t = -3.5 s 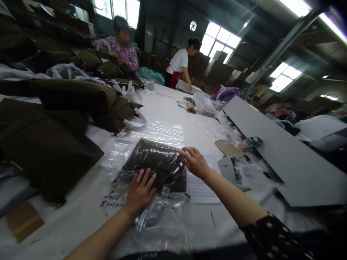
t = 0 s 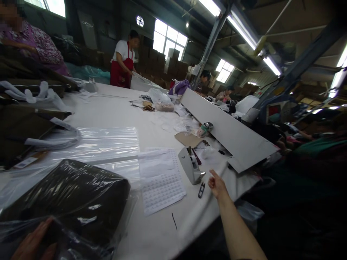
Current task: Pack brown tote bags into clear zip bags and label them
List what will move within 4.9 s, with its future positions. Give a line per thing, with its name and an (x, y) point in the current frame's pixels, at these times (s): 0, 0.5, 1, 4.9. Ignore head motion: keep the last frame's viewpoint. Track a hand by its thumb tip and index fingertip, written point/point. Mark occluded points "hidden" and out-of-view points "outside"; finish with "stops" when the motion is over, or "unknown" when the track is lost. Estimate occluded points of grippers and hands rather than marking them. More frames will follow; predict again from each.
brown tote packed in clear bag: hidden (66, 218) (47, 241) hidden
right hand: (206, 170)/(206, 172) (145, 185)/(150, 188) (49, 212)/(53, 193) unknown

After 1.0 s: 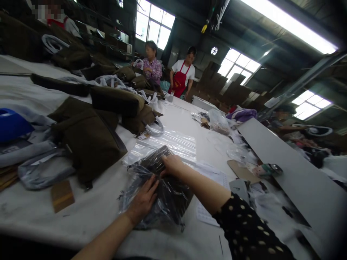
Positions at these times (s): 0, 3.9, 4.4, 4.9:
brown tote bag with wrapped handles: (89, 146) (129, 141) (171, 188) (165, 201)
left hand: (156, 194)/(159, 180) (125, 97)/(126, 100) (194, 183)/(192, 162) unknown

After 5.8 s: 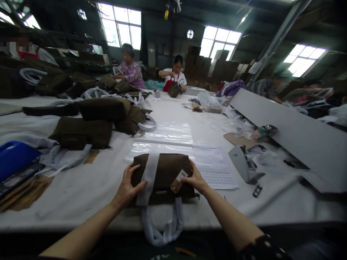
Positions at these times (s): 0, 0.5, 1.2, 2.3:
brown tote bag with wrapped handles: (162, 178) (160, 175) (159, 171) (160, 165)
left hand: (144, 180)/(139, 166) (141, 170)/(137, 157) (148, 155)/(152, 150) (141, 145)/(146, 148)
right hand: (181, 179)/(187, 159) (175, 163)/(176, 151) (172, 160)/(173, 147) (189, 145)/(185, 148)

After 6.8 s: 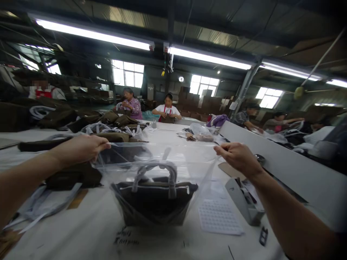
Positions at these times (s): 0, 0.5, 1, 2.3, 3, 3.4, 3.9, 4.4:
brown tote bag with wrapped handles: (155, 201) (149, 203) (143, 206) (147, 193) (152, 205) (159, 194) stops
clear zip bag: (156, 184) (150, 188) (143, 193) (148, 176) (151, 223) (157, 207) stops
white label sheet: (218, 209) (218, 209) (218, 209) (218, 209) (218, 209) (218, 209) (214, 202) (214, 202)
right hand: (215, 147)/(219, 157) (206, 162)/(208, 159) (156, 188)/(163, 183) (189, 139)/(187, 142) (192, 229)/(193, 247) (214, 232)/(210, 234) (222, 216)/(221, 209) (219, 211)/(217, 205)

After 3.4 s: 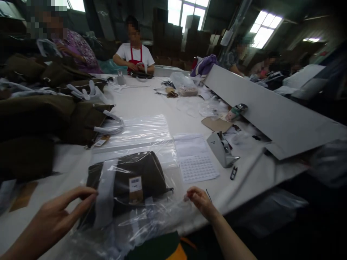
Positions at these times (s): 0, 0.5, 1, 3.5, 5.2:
clear zip bag: (127, 199) (127, 199) (127, 199) (127, 199) (114, 194)
white label sheet: (194, 159) (195, 160) (195, 159) (196, 158) (170, 183)
right hand: (193, 192)/(189, 192) (201, 170)/(201, 163) (199, 166)/(198, 160) (211, 154)/(209, 158) (72, 259)/(71, 252)

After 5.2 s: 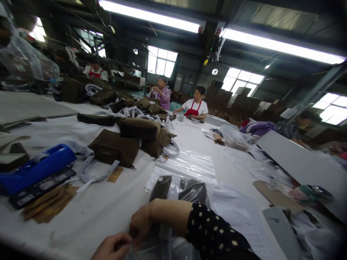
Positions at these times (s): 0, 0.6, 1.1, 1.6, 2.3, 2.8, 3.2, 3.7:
brown tote bag with wrapped handles: (179, 195) (192, 188) (194, 196) (196, 167) (203, 195) stops
clear zip bag: (175, 209) (195, 180) (204, 183) (197, 176) (190, 215) (190, 215) (184, 220) (179, 210)
left hand: (133, 243)/(134, 247) (141, 178)/(159, 166) (175, 141)/(176, 147) unknown
right hand: (138, 250)/(136, 242) (264, 176)/(249, 179) (268, 172)/(267, 176) (254, 197)/(253, 197) (219, 229)/(227, 216) (225, 250)/(225, 231) outside/(179, 259) (217, 208)/(215, 200)

